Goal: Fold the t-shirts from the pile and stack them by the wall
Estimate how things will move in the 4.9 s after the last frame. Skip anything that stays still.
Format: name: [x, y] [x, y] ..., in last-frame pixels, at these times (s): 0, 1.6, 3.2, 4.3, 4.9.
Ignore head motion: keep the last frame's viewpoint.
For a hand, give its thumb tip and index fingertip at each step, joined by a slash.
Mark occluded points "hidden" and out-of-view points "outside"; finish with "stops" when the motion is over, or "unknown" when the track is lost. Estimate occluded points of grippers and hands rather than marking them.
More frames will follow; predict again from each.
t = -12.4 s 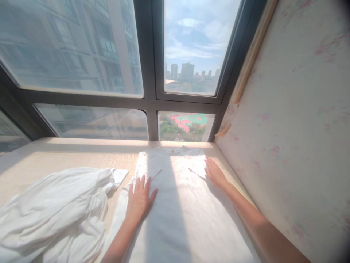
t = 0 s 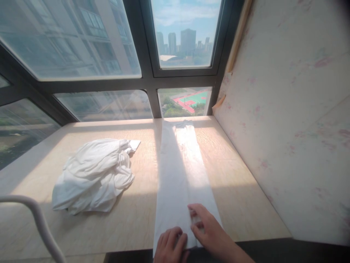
plain white t-shirt: [184, 179] [184, 165] [186, 185] [191, 200] [184, 177]
left hand: [184, 249]/[185, 238] [166, 157]/[162, 152] [174, 204]/[174, 188] [161, 240]/[161, 231] [158, 169]/[156, 160]

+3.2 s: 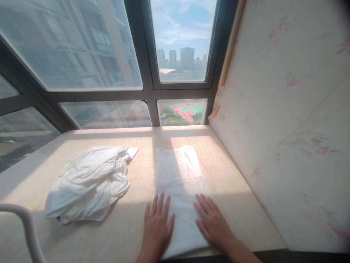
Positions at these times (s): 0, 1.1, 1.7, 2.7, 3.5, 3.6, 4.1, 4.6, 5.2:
plain white t-shirt: [182, 194] [185, 206] [180, 185] [186, 179] [207, 147] stops
white t-shirt with black print: [90, 183] [90, 183] [90, 183] [90, 183] [90, 183] [90, 183] [90, 183] [97, 181] [158, 184]
left hand: [170, 214]/[170, 197] [153, 249]/[154, 240] [155, 177]/[153, 168] [155, 181]/[155, 177] [159, 181]/[161, 179] [159, 182]/[162, 180] [131, 173]/[129, 167] [85, 159]/[85, 164] [134, 163]/[134, 160]
right hand: [198, 221]/[192, 204] [230, 217]/[225, 214] [199, 165]/[195, 157] [179, 192]/[178, 180] [203, 157]/[203, 151] [197, 168]/[195, 161] [180, 188]/[176, 179] [179, 187]/[175, 179] [181, 184]/[180, 173]

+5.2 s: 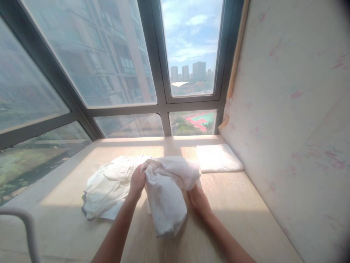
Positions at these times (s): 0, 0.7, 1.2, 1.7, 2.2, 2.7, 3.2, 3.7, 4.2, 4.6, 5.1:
white t-shirt with black print: [167, 190] [171, 196] [173, 196] [177, 206] [182, 201] [178, 204] [167, 200] [179, 209] [177, 216] [173, 217] [185, 225]
left hand: [147, 168]/[147, 166] [164, 232]/[169, 222] [154, 204]/[159, 201] [149, 203]/[150, 207] [171, 233]/[178, 210] [141, 218]/[151, 209] [119, 198]/[124, 188] [153, 201]/[156, 202] [140, 194]/[143, 194] [131, 169]/[134, 166] [157, 185]/[160, 182]
right hand: [189, 193]/[189, 182] [203, 188]/[204, 180] [187, 220]/[188, 203] [182, 218]/[177, 211] [186, 212]/[179, 200] [203, 214]/[193, 209] [213, 195]/[205, 190] [215, 187]/[206, 181] [216, 182]/[206, 179] [212, 157]/[203, 153] [211, 197]/[203, 192]

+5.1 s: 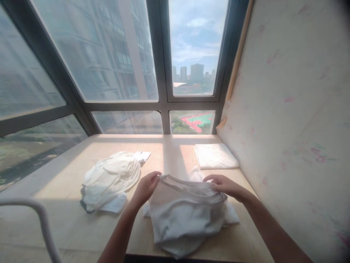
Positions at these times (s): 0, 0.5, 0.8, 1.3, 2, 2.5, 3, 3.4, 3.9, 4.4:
white t-shirt with black print: [187, 213] [182, 209] [183, 211] [186, 215] [183, 192] [186, 178] [185, 212] [188, 208] [185, 208] [185, 209]
left hand: [160, 177]/[163, 175] [211, 239]/[209, 224] [213, 243]/[212, 236] [211, 258]/[217, 254] [154, 192]/[154, 187] [141, 138]/[135, 126] [155, 232]/[160, 223] [147, 212]/[145, 214] [151, 243]/[158, 248] [154, 237]/[143, 233]
right hand: [211, 188]/[204, 184] [198, 208]/[194, 204] [186, 191]/[175, 182] [182, 186]/[171, 187] [204, 141]/[201, 135] [223, 130]/[209, 127] [218, 192]/[220, 198] [227, 200]/[230, 204] [244, 186]/[237, 182] [246, 185]/[243, 182]

